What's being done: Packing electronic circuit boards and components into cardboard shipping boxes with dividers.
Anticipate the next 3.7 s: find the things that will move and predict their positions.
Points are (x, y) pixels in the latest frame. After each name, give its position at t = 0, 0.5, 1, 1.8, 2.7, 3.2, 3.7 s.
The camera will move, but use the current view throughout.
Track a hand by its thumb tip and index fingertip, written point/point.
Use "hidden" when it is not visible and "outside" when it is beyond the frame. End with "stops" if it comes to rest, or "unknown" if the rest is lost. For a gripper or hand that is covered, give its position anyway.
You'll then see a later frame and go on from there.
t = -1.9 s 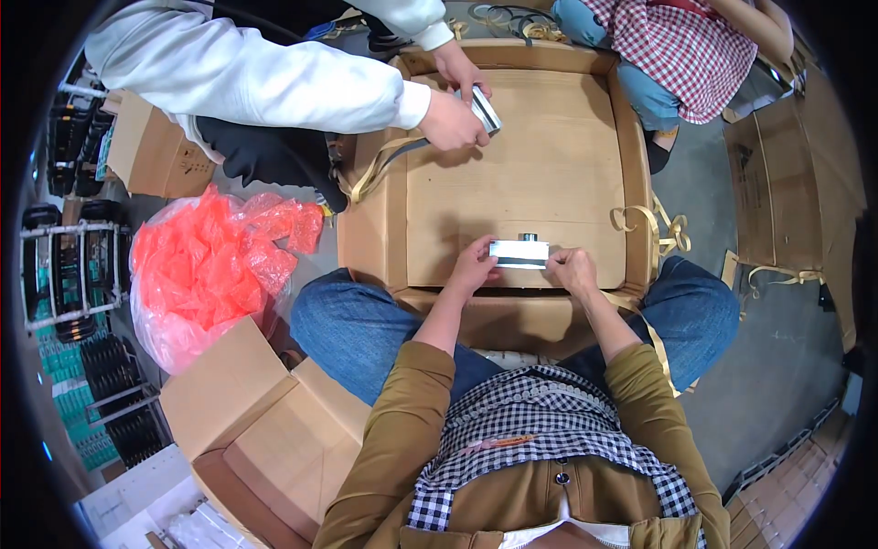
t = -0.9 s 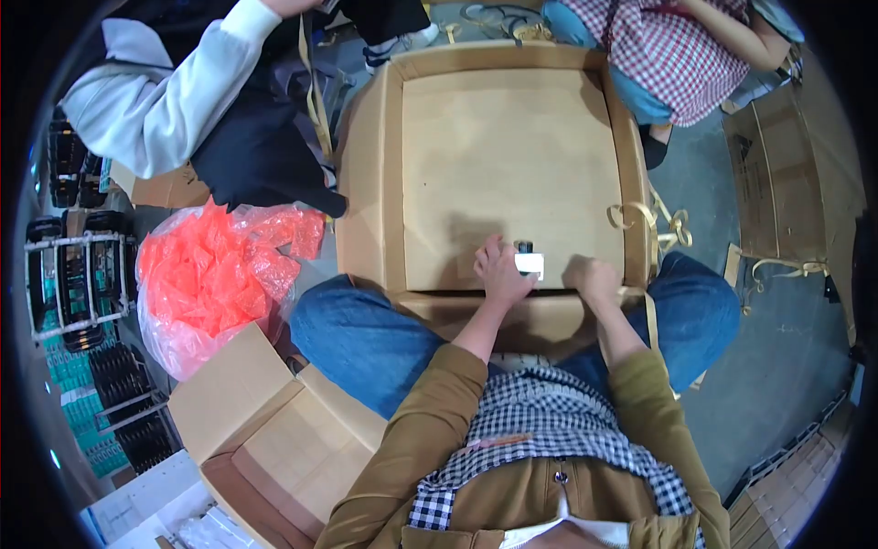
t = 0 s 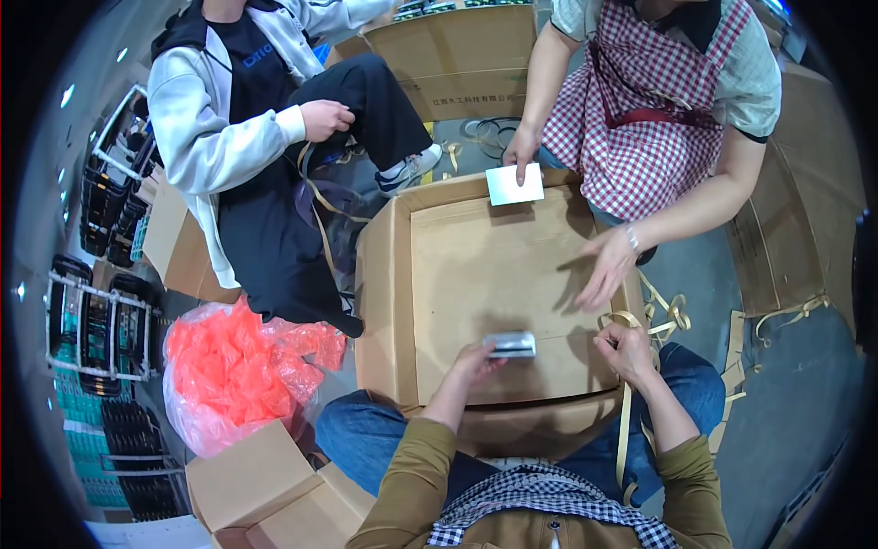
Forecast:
silver metal circuit module: (509, 344) (483, 302) (494, 309) (494, 309) hidden hidden hidden
flat cardboard separator sheet: (505, 295) (505, 295) (505, 295) (509, 289) (529, 362) (763, 472) hidden
small dark tool with yellow strap: (605, 338) (591, 345) (508, 424) (446, 422) (457, 439) (463, 449) (461, 439)
left hand: (494, 339)/(499, 340) (453, 311)/(459, 314) (511, 430)/(523, 436) (451, 420)/(464, 423) (442, 453)/(458, 456) (480, 457)/(492, 461) (467, 445)/(478, 450)
right hand: (599, 340)/(605, 342) (593, 353)/(592, 345) (523, 389)/(526, 393) (608, 354)/(607, 360) (615, 402)/(614, 370) unknown

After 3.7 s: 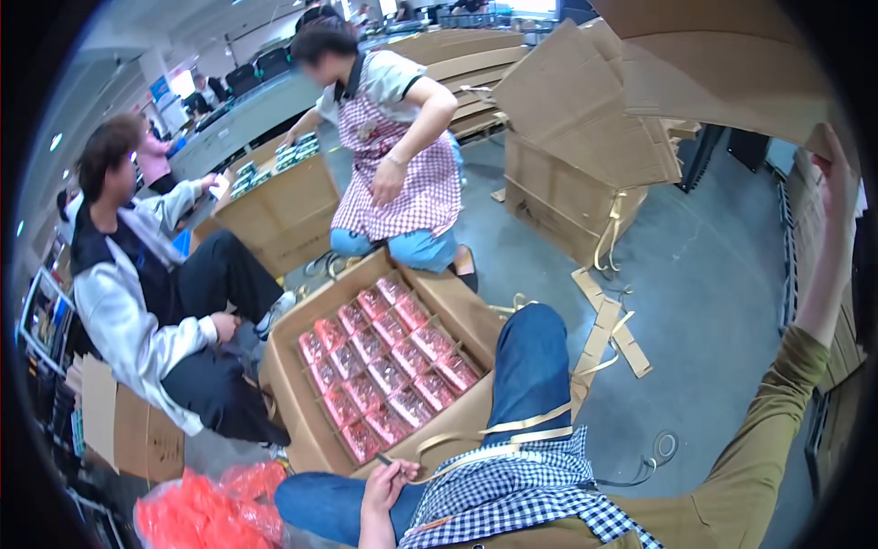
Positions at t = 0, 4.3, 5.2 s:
small dark tool with yellow strap: (388, 463) (406, 466) (393, 463)
left hand: (396, 465)/(408, 466) (415, 467)/(429, 468) (398, 461)/(413, 462)

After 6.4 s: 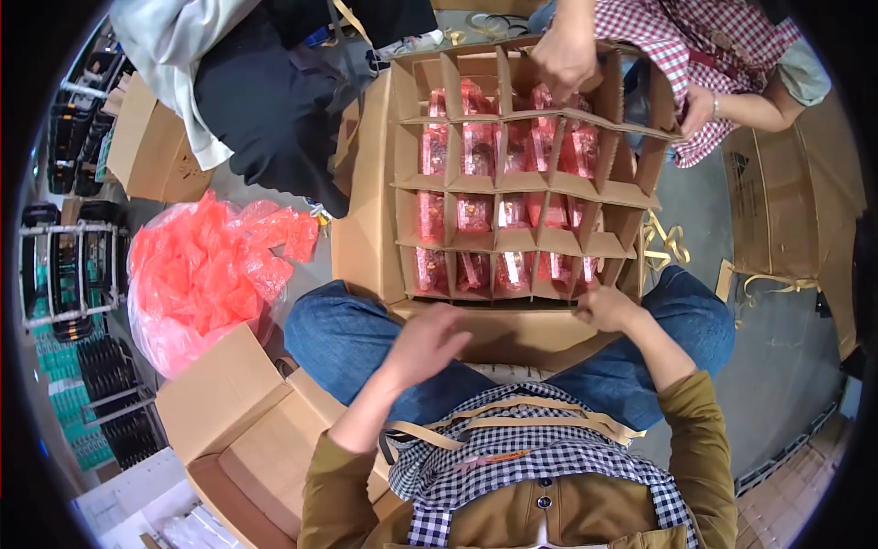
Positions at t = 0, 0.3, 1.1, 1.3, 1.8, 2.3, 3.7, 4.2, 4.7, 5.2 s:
pink bubble-wrapped module: (431, 269) (431, 269) (431, 269) (431, 269) (459, 267) (462, 274) (467, 275) (469, 288) stops
left hand: (462, 338)/(461, 319) (488, 335)/(484, 317) (477, 319)/(473, 307) (475, 315)/(469, 303) (445, 245)/(434, 241) (451, 261)/(452, 260) (460, 270)/(466, 262) (492, 291)/(495, 285) (493, 271)/(491, 261) (489, 271)/(475, 274)
right hand: (583, 313)/(587, 307) (573, 322)/(576, 313) (564, 330)/(565, 322) (567, 329)/(568, 320) (554, 309)/(553, 294) (547, 302)/(546, 291) (495, 279)/(490, 273) (517, 249)/(514, 246) (508, 241)/(511, 239) (541, 264)/(540, 262)

